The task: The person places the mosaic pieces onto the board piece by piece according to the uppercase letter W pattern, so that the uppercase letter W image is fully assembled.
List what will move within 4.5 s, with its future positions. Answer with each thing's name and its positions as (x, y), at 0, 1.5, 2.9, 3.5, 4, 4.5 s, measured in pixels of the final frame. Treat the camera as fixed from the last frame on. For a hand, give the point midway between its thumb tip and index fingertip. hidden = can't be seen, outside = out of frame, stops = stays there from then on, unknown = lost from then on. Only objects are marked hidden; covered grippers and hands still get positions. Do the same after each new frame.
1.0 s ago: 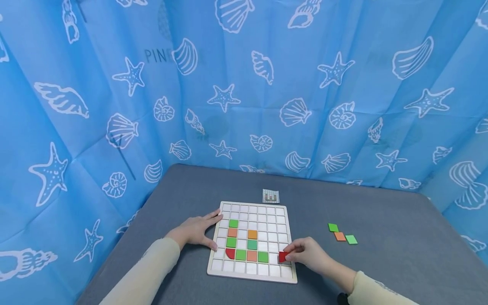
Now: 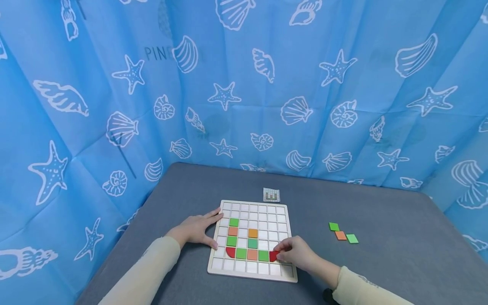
right hand: (280, 256) (321, 229) (356, 233) (358, 237) stops

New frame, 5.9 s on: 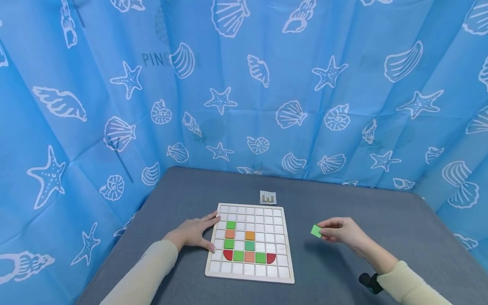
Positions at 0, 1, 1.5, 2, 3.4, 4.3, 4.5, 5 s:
light green square tile: (316, 231) (300, 239) (292, 244) (281, 246) (271, 248) stops
right hand: (323, 230) (306, 236) (299, 243) (287, 244) (277, 245) (309, 232) (317, 228) (339, 222)

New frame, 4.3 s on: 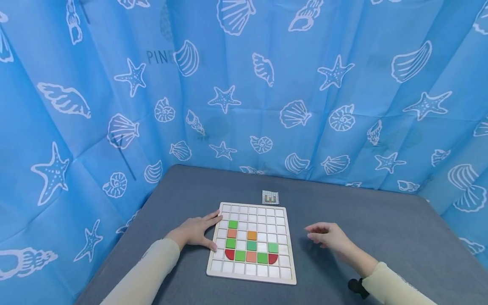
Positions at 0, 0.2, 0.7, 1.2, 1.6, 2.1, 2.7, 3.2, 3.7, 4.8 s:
orange square tile: (339, 238) (339, 238) (339, 238) (339, 238) (339, 237) (339, 237) (340, 238) (343, 237) (340, 235) (312, 227)
right hand: (312, 233) (320, 230) (342, 224) (348, 235) (347, 238) (346, 238) (348, 240) (348, 238) (345, 235) (318, 228)

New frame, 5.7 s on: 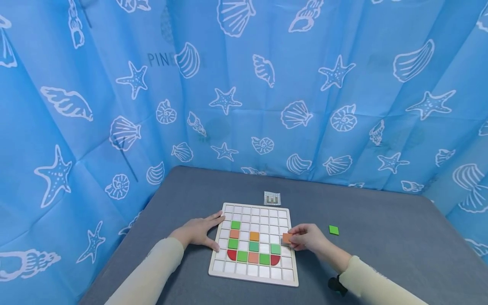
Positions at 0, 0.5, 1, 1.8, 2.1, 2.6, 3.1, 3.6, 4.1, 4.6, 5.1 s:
orange square tile: (287, 239) (279, 239) (275, 239) stops
right hand: (294, 237) (285, 237) (283, 238) (286, 236) (299, 232) (321, 224) (336, 220) (339, 227) (340, 228) (342, 231) (344, 230)

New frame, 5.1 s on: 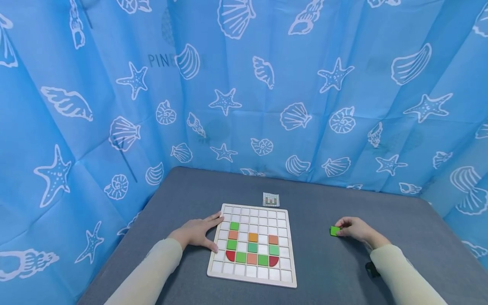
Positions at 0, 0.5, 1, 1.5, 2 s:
bright green square tile: (335, 230) (331, 227) (315, 223) (293, 225) hidden
right hand: (342, 231) (336, 227) (320, 223) (299, 224) unknown

